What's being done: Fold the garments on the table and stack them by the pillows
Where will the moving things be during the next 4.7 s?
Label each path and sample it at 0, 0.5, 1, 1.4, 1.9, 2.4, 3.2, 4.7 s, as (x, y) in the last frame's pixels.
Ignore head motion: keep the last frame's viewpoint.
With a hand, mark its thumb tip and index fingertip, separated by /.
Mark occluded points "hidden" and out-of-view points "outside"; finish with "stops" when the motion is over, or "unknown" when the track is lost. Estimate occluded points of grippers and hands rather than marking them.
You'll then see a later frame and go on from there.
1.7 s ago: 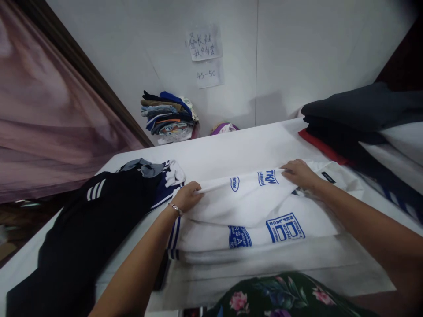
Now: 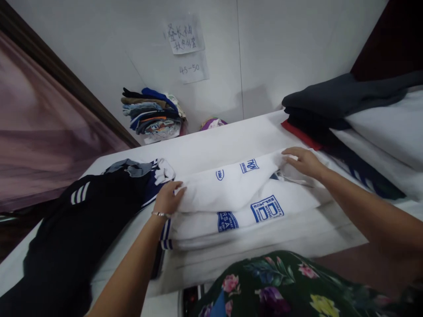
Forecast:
left hand: (185, 188)/(183, 185) (204, 240)/(201, 226) (197, 234)/(201, 223) (194, 234)/(201, 224) (249, 224)/(250, 212) (289, 188)/(285, 181) (290, 191)/(289, 188) (280, 227)/(279, 214)
right hand: (285, 157)/(280, 154) (311, 188)/(305, 177) (309, 192)/(303, 188) (313, 196)/(304, 189) (318, 195)/(308, 188) (310, 184)/(304, 185) (301, 183)/(301, 186) (309, 186)/(302, 183)

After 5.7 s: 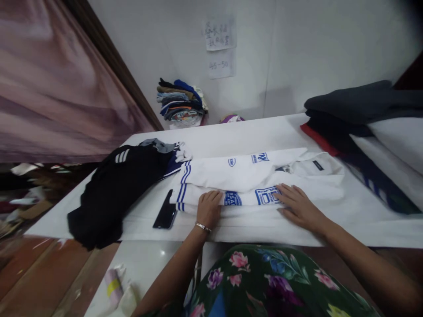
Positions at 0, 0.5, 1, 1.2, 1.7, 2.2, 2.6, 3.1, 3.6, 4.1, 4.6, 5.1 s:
left hand: (217, 205)/(224, 195) (188, 206)/(193, 195) (192, 207)/(196, 199) (190, 201)/(195, 198) (190, 200)/(193, 198) (191, 202)/(194, 202) (190, 204)/(194, 202) (200, 186)/(204, 179) (199, 191)/(205, 187) (197, 191)/(202, 180) (201, 179)/(198, 171) (200, 177)/(197, 170)
right hand: (281, 208)/(272, 195) (271, 208)/(263, 198) (270, 203)/(263, 196) (272, 199)/(263, 193) (281, 189)/(275, 179) (282, 173)/(283, 175) (285, 175)/(281, 173) (263, 179)/(256, 174) (268, 183)/(261, 181) (263, 187)/(259, 182) (249, 182)/(247, 172) (264, 158)/(268, 149)

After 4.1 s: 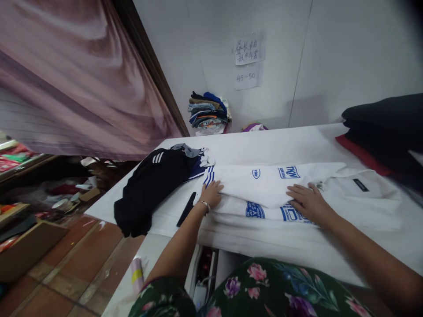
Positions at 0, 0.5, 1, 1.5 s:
left hand: (219, 195)/(224, 186) (223, 184)/(221, 176) (222, 182)/(219, 175) (220, 181)/(217, 174)
right hand: (290, 202)/(285, 195) (273, 193)/(272, 183) (292, 170)/(298, 160) (300, 174)/(308, 168)

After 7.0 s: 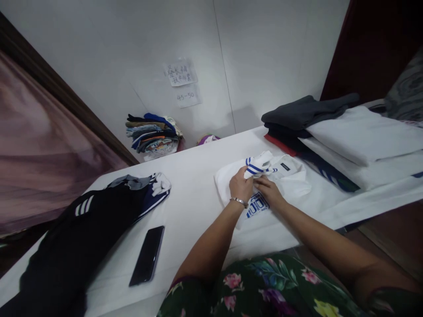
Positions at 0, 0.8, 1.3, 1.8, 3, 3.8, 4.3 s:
left hand: (251, 176)/(251, 167) (264, 185)/(268, 175) (301, 194)/(291, 175) (261, 169)/(255, 163) unknown
right hand: (257, 184)/(258, 179) (271, 162)/(264, 161) (296, 158)/(285, 163) (298, 166)/(294, 156) (256, 161)/(256, 152) (281, 156)/(279, 153) (310, 187)/(315, 179)

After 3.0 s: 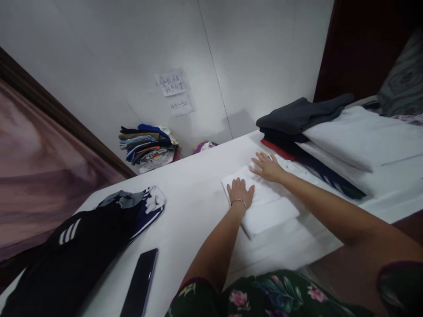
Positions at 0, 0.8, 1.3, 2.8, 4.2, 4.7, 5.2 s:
white collared sweatshirt with blue logos and stripes: (262, 195) (268, 195) (268, 195) (264, 192) (246, 210) (245, 212) (241, 211)
right hand: (254, 170)/(253, 160) (279, 164)/(277, 160) (313, 197)/(318, 186) (298, 183)/(306, 172) (237, 196)/(235, 183) (262, 180)/(264, 171) (280, 186)/(286, 181)

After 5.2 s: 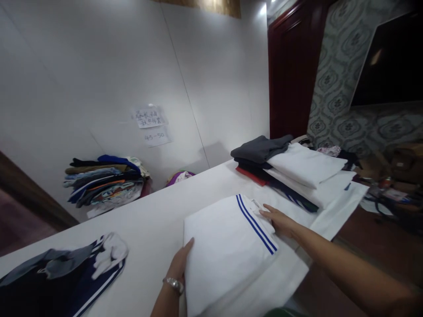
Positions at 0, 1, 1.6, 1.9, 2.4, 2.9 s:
white collared sweatshirt with blue logos and stripes: (226, 247) (227, 246) (227, 235) (228, 237) (227, 245) (227, 247)
right hand: (259, 211)/(263, 205) (265, 219)/(269, 207) (256, 267)/(242, 275) (260, 237)/(251, 231) (262, 223)/(259, 222) (258, 227)/(260, 214)

